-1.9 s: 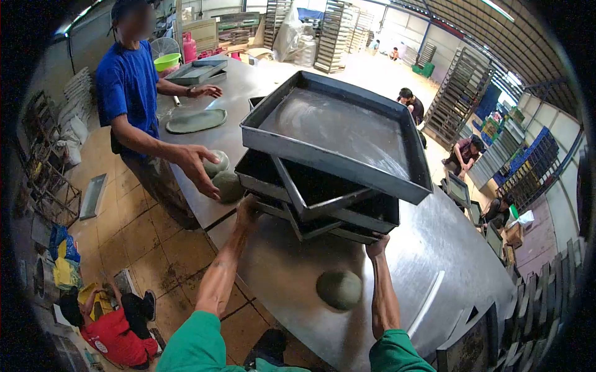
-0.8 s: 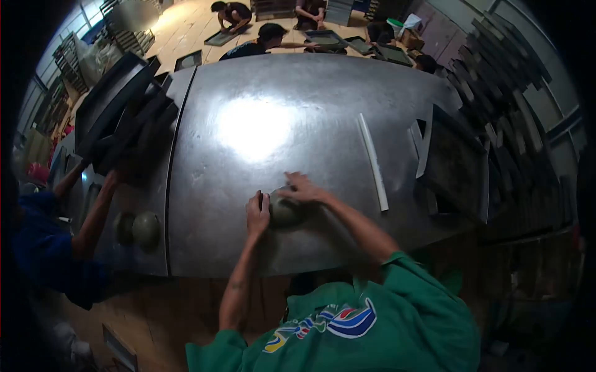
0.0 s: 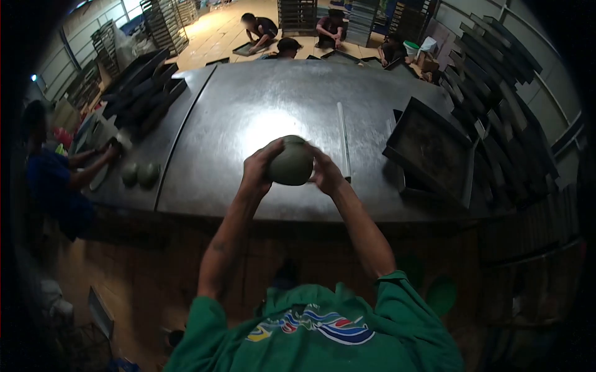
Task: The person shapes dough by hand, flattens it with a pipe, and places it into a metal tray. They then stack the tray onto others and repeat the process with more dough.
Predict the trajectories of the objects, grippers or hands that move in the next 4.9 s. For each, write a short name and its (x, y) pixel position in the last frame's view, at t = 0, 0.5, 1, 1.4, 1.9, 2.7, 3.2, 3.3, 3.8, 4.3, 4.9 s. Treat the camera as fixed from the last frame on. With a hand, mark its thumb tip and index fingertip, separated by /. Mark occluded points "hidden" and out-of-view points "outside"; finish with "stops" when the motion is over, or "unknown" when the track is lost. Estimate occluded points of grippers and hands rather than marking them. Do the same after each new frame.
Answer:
green dough: (290, 162) (299, 160) (274, 137) (278, 140) (276, 135) (278, 135) (279, 138) stops
left hand: (274, 143)/(281, 142) (288, 142)/(290, 141) (253, 115)/(248, 124) (293, 111)/(295, 121) (280, 127)/(275, 116) (279, 142)/(280, 129) (268, 135)/(271, 128) (277, 147)/(276, 133) (280, 149)/(278, 136) (269, 138)/(269, 127) (272, 149)/(256, 135)
right hand: (305, 145)/(293, 145) (320, 144)/(307, 145) (302, 133)/(300, 147) (299, 135)/(293, 139) (276, 137)/(276, 122) (279, 139)/(286, 126) (284, 143)/(292, 129) (282, 153)/(287, 134) (276, 155)/(279, 137) (281, 142)/(289, 127) (342, 172)/(354, 165)

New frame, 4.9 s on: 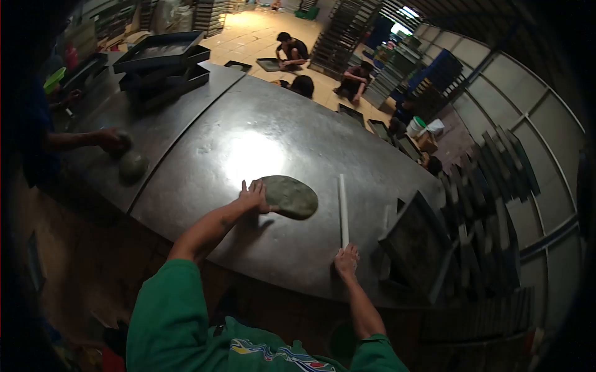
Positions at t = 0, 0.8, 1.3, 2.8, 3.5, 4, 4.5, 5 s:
white pipe: (344, 214) (286, 216) (290, 173) (271, 234) (287, 182) (289, 181) (293, 175) (300, 161)
left hand: (281, 207)/(267, 182) (252, 214)/(248, 202) (266, 136)/(260, 128) (233, 218)/(234, 201) (254, 158)/(249, 150) (256, 161)/(256, 154) (259, 156)/(262, 150) (275, 136)/(274, 133)
right hand: (336, 248)/(349, 244) (318, 231)/(325, 224) (328, 165)/(337, 168) (298, 248)/(318, 241) (330, 189)/(336, 188) (327, 189)/(335, 189) (329, 185)/(335, 187) (335, 167)/(341, 171)

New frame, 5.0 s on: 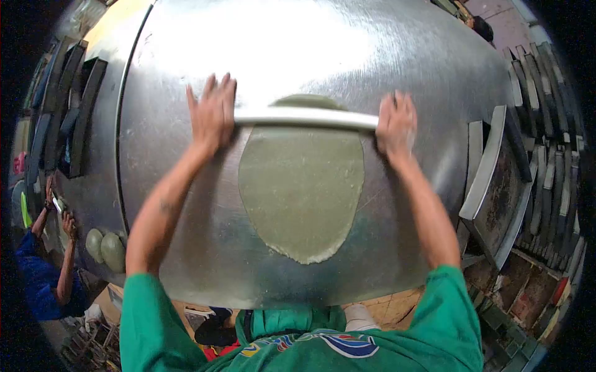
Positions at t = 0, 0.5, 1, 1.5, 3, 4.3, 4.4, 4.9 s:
green dough: (302, 181) (302, 181) (302, 181) (302, 181) (305, 200) (562, 282) (560, 274) (497, 201)
white pipe: (305, 117) (300, 169) (285, 223) (279, 236) (175, 204) stops
metal tray: (495, 184) (495, 184) (495, 184) (495, 184) (495, 184) (495, 184) (495, 184) (491, 198)
left hand: (231, 85)/(229, 73) (226, 158)/(219, 132) (236, 204)/(218, 173) (226, 264)/(204, 241) (306, 121)/(296, 115) unknown
right hand: (382, 96)/(391, 92) (362, 187)/(378, 171) (340, 224)/(378, 210) (321, 289)/(338, 278) (329, 115)/(327, 113) unknown

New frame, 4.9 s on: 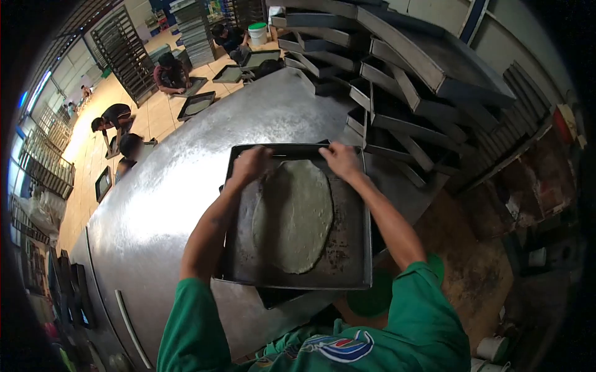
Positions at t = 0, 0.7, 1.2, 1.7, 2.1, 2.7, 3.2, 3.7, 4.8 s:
metal tray: (296, 217) (295, 226) (217, 266) (217, 266) hidden hidden hidden hidden hidden
metal tray: (433, 54) (445, 83) (287, 256) (294, 235) (289, 222) stops
green dough: (124, 362) (124, 362) (124, 362) (124, 362) (124, 362) (124, 362) outside (147, 368) (170, 358)
left hand: (269, 153)/(264, 153) (230, 232)/(234, 229) (245, 303)/(228, 270) (267, 292)/(259, 278) (224, 325)/(225, 313) outside outside outside/(139, 368) (148, 360)/(156, 348)
right hand: (322, 152)/(332, 154) (436, 119)/(439, 121) (277, 310)/(285, 305) (268, 320)/(266, 318) (230, 309)/(235, 307) (122, 371)/(124, 364) outside/(125, 371) (137, 359)/(142, 356) (165, 353)/(164, 344)

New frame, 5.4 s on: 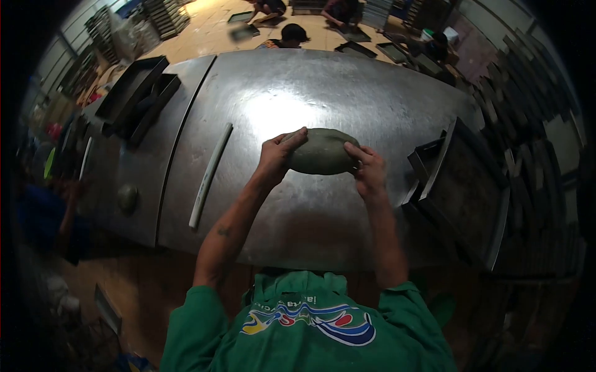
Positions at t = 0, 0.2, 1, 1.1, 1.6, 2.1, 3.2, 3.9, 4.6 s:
white pipe: (210, 174) (210, 174) (210, 174) (210, 174) (210, 174) (210, 174) (210, 174) (210, 174) (309, 247)
green dough: (321, 152) (306, 165) (304, 163) (307, 152) (308, 156) (306, 162) (309, 158) (307, 162) (310, 165)
left hand: (302, 135)/(304, 141) (275, 140)/(274, 148) (316, 162)/(310, 141) (317, 154)/(310, 133) (316, 162)/(317, 143) (292, 167)/(287, 147) (312, 158)/(315, 143) (228, 196)/(216, 172) (266, 254)/(264, 238)
right hand: (348, 149)/(349, 150) (343, 180)/(336, 187) (306, 166)/(309, 145) (309, 157)/(312, 137) (312, 167)/(313, 148) (320, 173)/(330, 154) (311, 161)/(317, 143) (314, 179)/(334, 164) (350, 253)/(353, 238)

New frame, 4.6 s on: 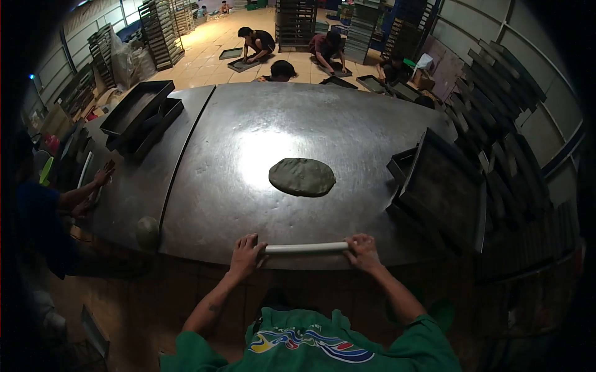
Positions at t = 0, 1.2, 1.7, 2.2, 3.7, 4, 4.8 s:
white pipe: (305, 248) (300, 180) (295, 208) (297, 219) (310, 153) (307, 164) (307, 157)
left hand: (266, 255)/(264, 239) (267, 152)/(260, 144) (262, 195)/(254, 180) (261, 221)/(254, 203) (277, 126)/(274, 119) (275, 135)/(274, 130) (275, 137)/(275, 130)
right hand: (343, 251)/(345, 237) (334, 159)/(343, 161) (324, 196)/(345, 183) (329, 224)/(346, 210) (349, 139)/(358, 140) (345, 152)/(353, 149) (341, 147)/(351, 144)

